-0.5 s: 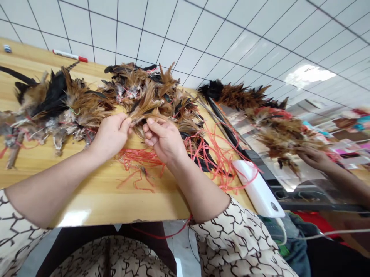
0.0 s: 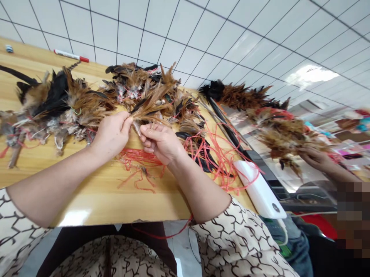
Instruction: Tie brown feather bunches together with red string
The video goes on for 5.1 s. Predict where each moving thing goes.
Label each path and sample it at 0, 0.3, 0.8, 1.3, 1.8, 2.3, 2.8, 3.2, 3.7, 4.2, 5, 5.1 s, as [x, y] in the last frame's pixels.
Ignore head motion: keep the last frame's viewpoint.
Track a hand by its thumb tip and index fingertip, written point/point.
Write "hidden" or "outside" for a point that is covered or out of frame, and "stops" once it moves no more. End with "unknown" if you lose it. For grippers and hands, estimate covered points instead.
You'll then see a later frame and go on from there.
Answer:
brown feather bunch: [149, 105] [153, 113] [138, 94] [148, 105] [140, 99] [145, 102] [153, 107] [146, 109] [130, 90] [135, 100] [147, 109] [146, 107]
left hand: [131, 119]/[127, 129] [133, 124]/[128, 131] [127, 113]/[132, 121] [137, 124]/[141, 133] [130, 118]/[134, 125] [133, 120]/[135, 129] [138, 124]/[134, 136] [127, 121]/[122, 128] [122, 110]/[124, 115] [126, 116]/[130, 122] [133, 127]/[131, 134] [131, 124]/[133, 130]
right hand: [135, 125]/[143, 134] [132, 129]/[144, 135] [143, 127]/[148, 130] [139, 117]/[146, 125] [139, 123]/[143, 122] [140, 120]/[143, 120] [139, 118]/[144, 128] [160, 106]/[161, 101] [122, 135]/[117, 138] [136, 129]/[131, 133] [144, 119]/[142, 125] [154, 115]/[152, 120]

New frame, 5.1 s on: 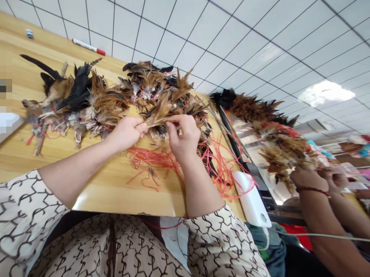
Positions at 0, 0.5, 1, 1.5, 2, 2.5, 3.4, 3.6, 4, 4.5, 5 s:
brown feather bunch: [160, 112] [154, 101] [170, 124] [176, 123] [166, 117] [156, 100] [156, 101] [156, 101] [154, 101] [162, 113] [161, 108]
piece of red string: hidden hidden hidden hidden hidden hidden hidden [145, 155] [165, 137] [159, 139] [160, 138]
left hand: [144, 126]/[146, 133] [141, 119]/[144, 127] [154, 138]/[150, 146] [155, 137]/[149, 144] [148, 129]/[145, 138] [141, 116]/[144, 125] [142, 117]/[145, 126] [143, 117]/[145, 126] [142, 117]/[146, 125] [152, 129]/[153, 135] [153, 125]/[153, 132]
right hand: [168, 120]/[164, 124] [149, 131]/[153, 135] [152, 132]/[153, 133] [155, 125]/[157, 124] [173, 115]/[177, 124] [127, 160]/[131, 158] [144, 151]/[137, 153] [140, 154]/[138, 159] [157, 135]/[158, 136] [151, 131]/[154, 138] [151, 130]/[154, 136]

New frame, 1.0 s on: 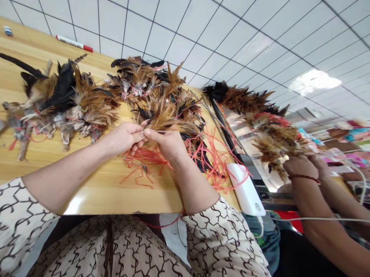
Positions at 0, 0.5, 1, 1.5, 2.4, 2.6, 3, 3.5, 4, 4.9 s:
brown feather bunch: [161, 119] [166, 118] [156, 112] [145, 95] [145, 96] [145, 96] [142, 96] [152, 108] [151, 103] [148, 101]
piece of red string: hidden hidden hidden hidden hidden [139, 153] [156, 133] [150, 136] [152, 134] [153, 132]
left hand: [146, 134]/[142, 143] [147, 133]/[140, 141] [139, 126]/[136, 135] [131, 112]/[134, 122] [133, 114]/[135, 123] [133, 114]/[135, 123] [133, 114]/[136, 121] [143, 125]/[144, 131] [144, 122]/[144, 128] [140, 118]/[145, 124]
right hand: [142, 128]/[144, 130] [145, 121]/[148, 121] [163, 110]/[168, 119] [119, 159]/[124, 157] [137, 149]/[129, 151] [133, 152]/[131, 157] [148, 132]/[149, 133] [141, 127]/[146, 134] [142, 127]/[145, 132] [150, 125]/[150, 126]

